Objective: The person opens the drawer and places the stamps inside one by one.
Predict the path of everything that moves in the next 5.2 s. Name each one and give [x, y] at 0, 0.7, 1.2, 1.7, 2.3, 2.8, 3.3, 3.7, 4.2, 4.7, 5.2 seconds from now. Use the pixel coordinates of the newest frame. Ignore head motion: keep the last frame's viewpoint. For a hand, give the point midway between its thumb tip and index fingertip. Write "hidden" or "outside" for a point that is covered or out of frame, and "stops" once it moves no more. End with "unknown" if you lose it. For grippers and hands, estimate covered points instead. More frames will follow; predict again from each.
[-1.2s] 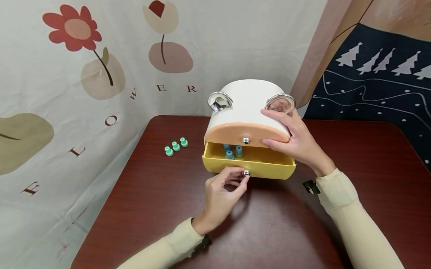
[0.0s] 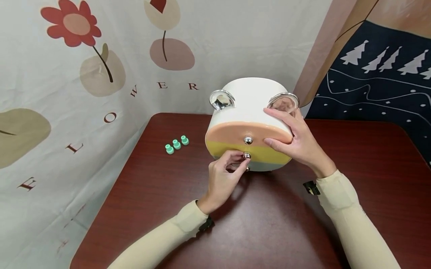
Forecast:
pale green drawer: [256, 167] [256, 167] [249, 165] [249, 164] [249, 171] [249, 176] stops
left hand: [242, 159] [242, 171] [243, 168] [243, 169] [243, 183] [244, 193] [242, 202] [233, 203] [197, 177] [165, 152] [164, 149]

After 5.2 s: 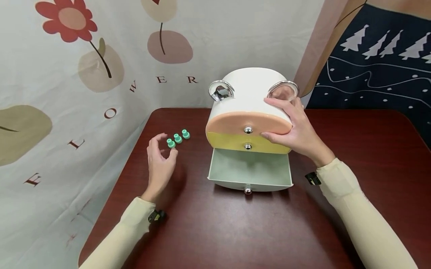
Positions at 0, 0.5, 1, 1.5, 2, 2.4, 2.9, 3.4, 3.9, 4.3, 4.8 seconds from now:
small green stamp: [170, 143] [170, 143] [172, 144] [175, 151] [180, 153] [193, 155] [207, 159] [229, 162] [238, 167] [243, 168] [243, 167]
left hand: [164, 144] [164, 145] [166, 147] [165, 150] [171, 152] [183, 154] [199, 159] [221, 162] [232, 166] [238, 168] [237, 168]

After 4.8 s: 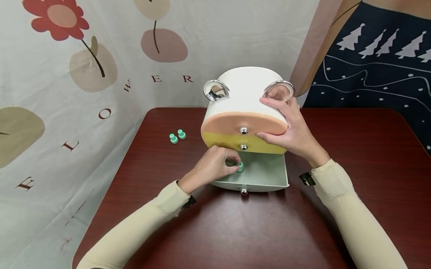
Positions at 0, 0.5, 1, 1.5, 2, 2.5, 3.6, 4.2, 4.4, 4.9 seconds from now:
small green stamp: [173, 138] [173, 138] [173, 138] [173, 138] [173, 138] [173, 140] [185, 153] [220, 165] [232, 171] [244, 177]
left hand: [234, 168] [221, 161] [190, 145] [166, 134] [167, 140] [169, 142] [176, 152] [211, 166] [225, 171] [238, 178]

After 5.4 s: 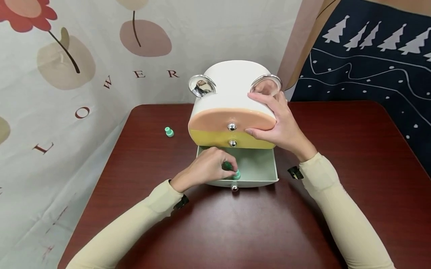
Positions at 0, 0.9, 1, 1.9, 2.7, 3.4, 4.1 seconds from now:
small green stamp: [169, 132] [169, 132] [169, 132] [169, 132] [169, 132] [178, 149] [190, 150]
left hand: [230, 175] [213, 161] [205, 156] [165, 133] [165, 133] [170, 149] [182, 150]

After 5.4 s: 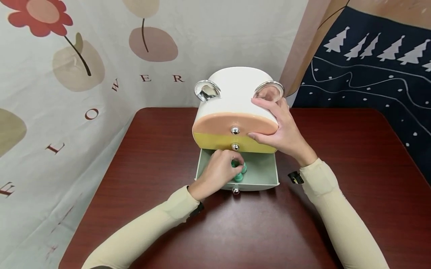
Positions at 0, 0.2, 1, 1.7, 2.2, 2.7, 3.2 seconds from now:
pale green drawer: [238, 170] [238, 170] [238, 170] [238, 170] [238, 170] [237, 162] [236, 156]
left hand: [238, 167] [236, 166] [226, 179] [231, 192] [232, 191] [231, 171] [232, 159]

